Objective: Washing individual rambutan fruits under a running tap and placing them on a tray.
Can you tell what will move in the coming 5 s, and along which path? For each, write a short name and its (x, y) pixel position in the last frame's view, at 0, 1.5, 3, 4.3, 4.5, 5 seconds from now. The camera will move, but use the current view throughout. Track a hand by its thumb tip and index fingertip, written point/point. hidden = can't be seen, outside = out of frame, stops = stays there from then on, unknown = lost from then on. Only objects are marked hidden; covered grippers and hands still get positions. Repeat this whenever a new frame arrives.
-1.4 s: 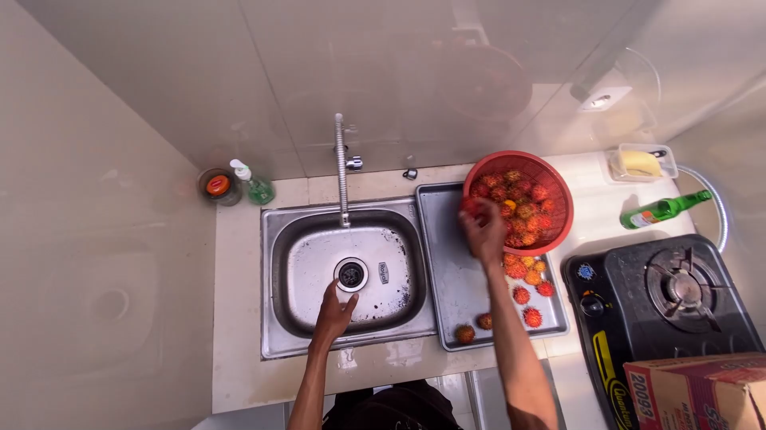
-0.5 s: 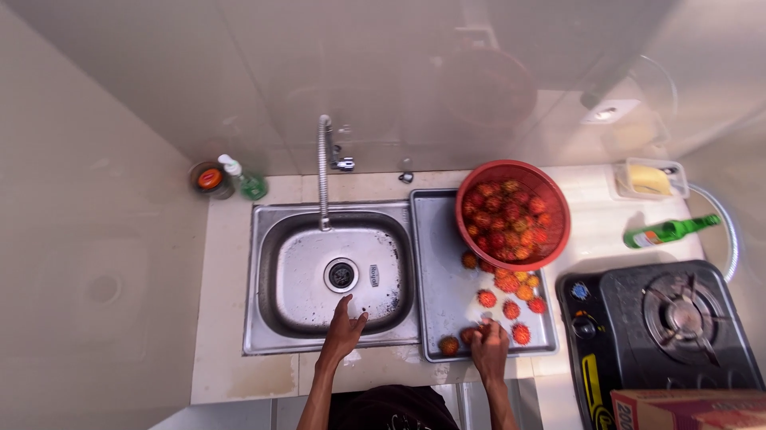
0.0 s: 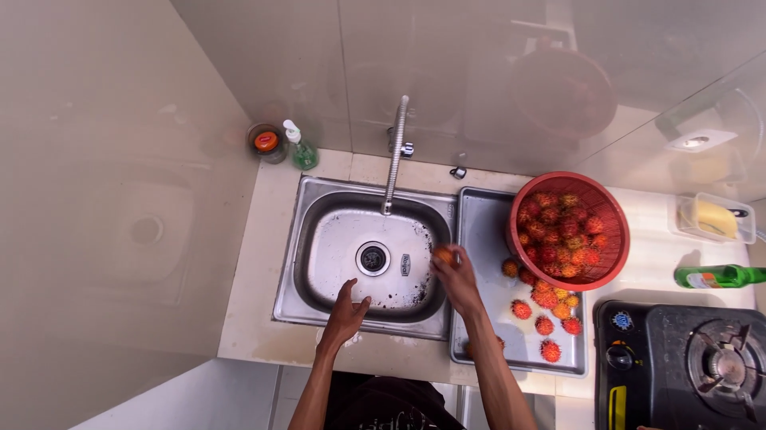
orange-red rambutan: (443, 256) (381, 213) (381, 216) (382, 225) (382, 222) (376, 216)
left hand: (369, 298)/(356, 281) (349, 286)/(342, 271) (380, 224)/(379, 197) (378, 211)/(386, 199) (381, 211)/(388, 201) (369, 199)/(378, 203)
right hand: (436, 258)/(445, 245) (384, 197)/(376, 192) (387, 196)/(381, 197) (388, 208)/(378, 212) (390, 207)/(382, 197) (375, 219)/(373, 208)

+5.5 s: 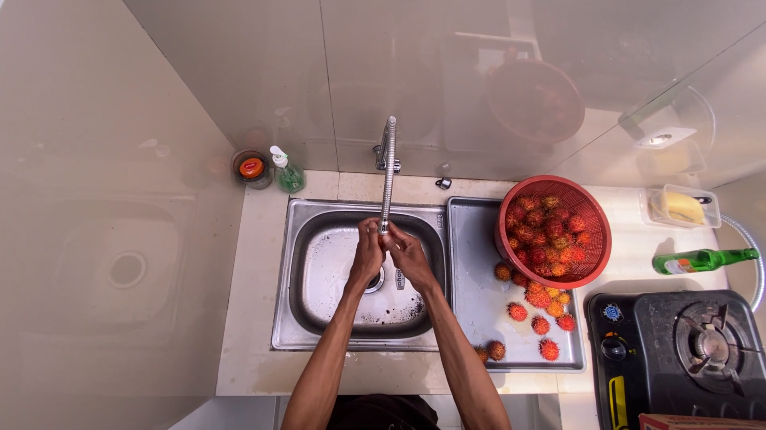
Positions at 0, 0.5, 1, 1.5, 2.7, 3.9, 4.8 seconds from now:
orange-red rambutan: (383, 240) (381, 239) (391, 222) hidden (377, 229) (369, 227) (378, 227)
left hand: (371, 223)/(376, 221) (378, 225)/(378, 215) (394, 232)/(380, 204) (372, 220)/(380, 217) (369, 213)/(383, 214) (391, 222)/(380, 221) (400, 225)/(390, 216)
right hand: (385, 235)/(384, 218) (387, 227)/(378, 224) (398, 221)/(390, 204) (386, 235)/(391, 210) (377, 255)/(382, 238) (396, 243)/(393, 237) (400, 244)/(398, 231)

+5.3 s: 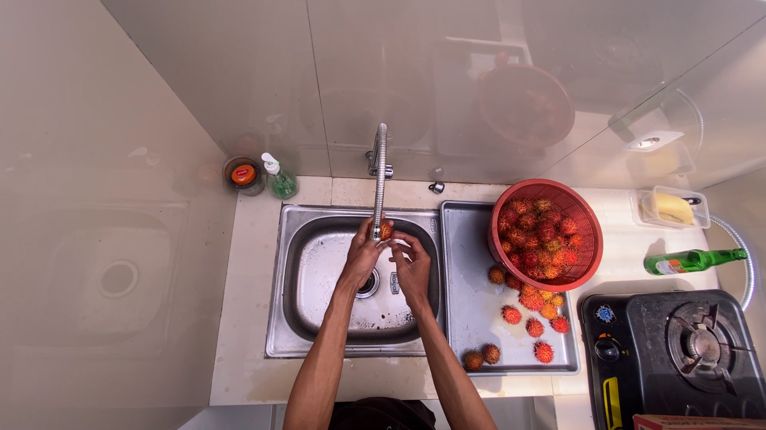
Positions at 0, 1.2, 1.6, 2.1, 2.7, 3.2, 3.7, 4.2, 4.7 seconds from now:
orange-red rambutan: (384, 229) (373, 248) (377, 245) (385, 249) (370, 240) (367, 233) (379, 239) (374, 231) (370, 232)
left hand: (382, 235)/(383, 213) (373, 226)/(377, 228) (379, 231)/(376, 232) (370, 241)/(387, 218) (341, 235)/(355, 209) (331, 234)/(349, 210) (337, 237)/(353, 215) (346, 238)/(360, 218) (344, 236)/(361, 217)
right hand: (393, 246)/(394, 233) (393, 251)/(395, 234) (391, 253)/(393, 236) (400, 240)/(385, 238) (373, 228)/(364, 228) (369, 214)/(362, 221) (382, 211)/(368, 218) (379, 218)/(370, 214) (374, 214)/(364, 217)

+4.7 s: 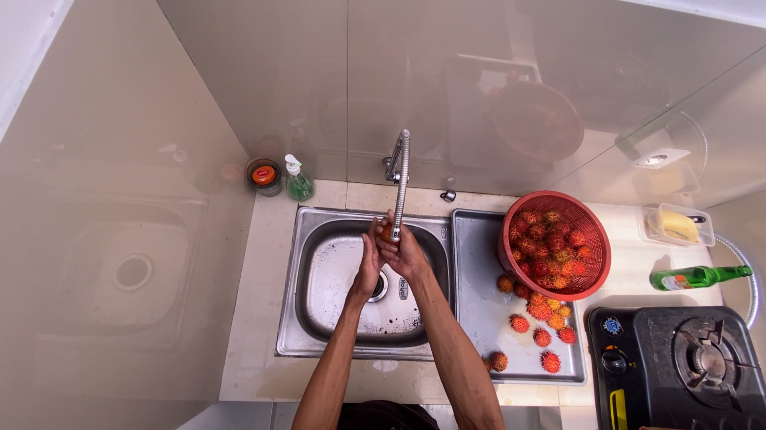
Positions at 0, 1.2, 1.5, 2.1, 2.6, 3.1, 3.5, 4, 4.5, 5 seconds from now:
left hand: (362, 235)/(378, 219) (364, 243)/(374, 223) (367, 244)/(377, 224) (362, 251)/(370, 231) (368, 246)/(363, 227) (384, 217)/(376, 214) (409, 230)/(406, 220) (391, 219)/(394, 213) (386, 222)/(389, 219) (387, 220)/(389, 218)
right hand: (391, 216)/(381, 218) (396, 214)/(383, 224) (393, 220)/(382, 229) (380, 223)/(373, 222) (385, 222)/(379, 217) (414, 249)/(413, 237) (441, 259)/(437, 251) (441, 283)/(436, 275) (440, 289)/(436, 281) (444, 296)/(441, 288)

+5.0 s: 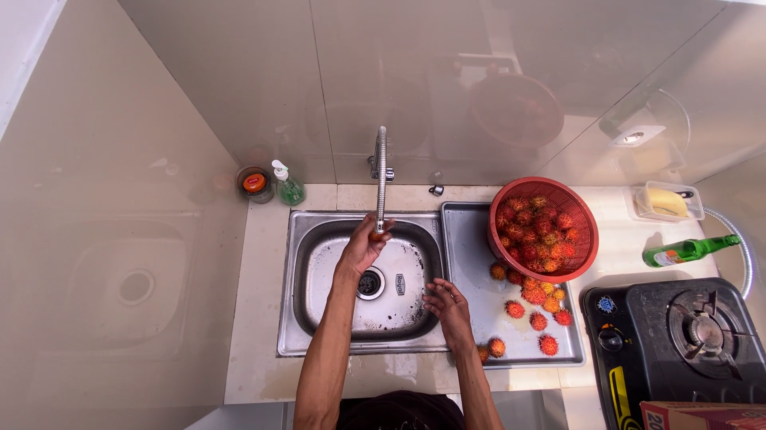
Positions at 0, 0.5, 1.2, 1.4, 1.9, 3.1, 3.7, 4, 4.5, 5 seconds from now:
orange-red rambutan: (378, 234) (374, 234) (377, 237) (380, 238) (373, 244) (408, 266) (393, 261) (395, 265) (454, 272) hidden
left hand: (377, 217)/(379, 216) (364, 211)/(379, 219) (372, 219)/(389, 218) (381, 218)/(393, 221) (346, 220)/(375, 219) (404, 270)/(401, 254) (404, 271)/(377, 242) (407, 275)/(381, 247) (448, 306)/(430, 259) (454, 327)/(439, 295)
right hand: (437, 287)/(434, 280) (435, 290)/(430, 282) (437, 293)/(434, 285) (437, 292)/(434, 284) (431, 281)/(425, 272) (402, 277)/(411, 258) (416, 277)/(407, 258) (424, 271)/(415, 249) (450, 281)/(460, 262) (565, 276)/(567, 262)

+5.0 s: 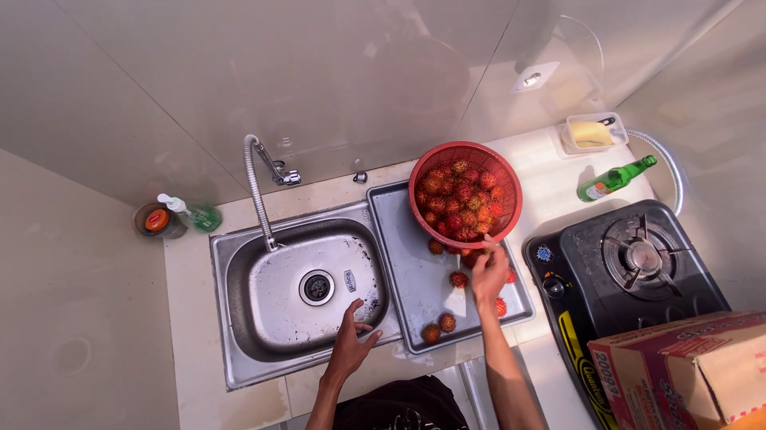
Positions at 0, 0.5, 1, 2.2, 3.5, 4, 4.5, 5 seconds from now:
red rambutan: (458, 279) (458, 293) (442, 286) (296, 252) (302, 255) (301, 258) (302, 254) (303, 252)
left hand: (379, 331)/(362, 300) (372, 338)/(350, 313) (340, 347)/(318, 326) (265, 280)/(258, 260) (281, 261)/(279, 250) (274, 258)/(283, 254) (284, 263)/(290, 252) (283, 260)/(284, 252)
right hand: (484, 254)/(482, 241) (456, 294)/(466, 289) (432, 292)/(440, 276) (282, 252)/(277, 247) (289, 253)/(282, 241) (289, 259)/(283, 244) (292, 261)/(292, 244) (291, 247)/(289, 238)

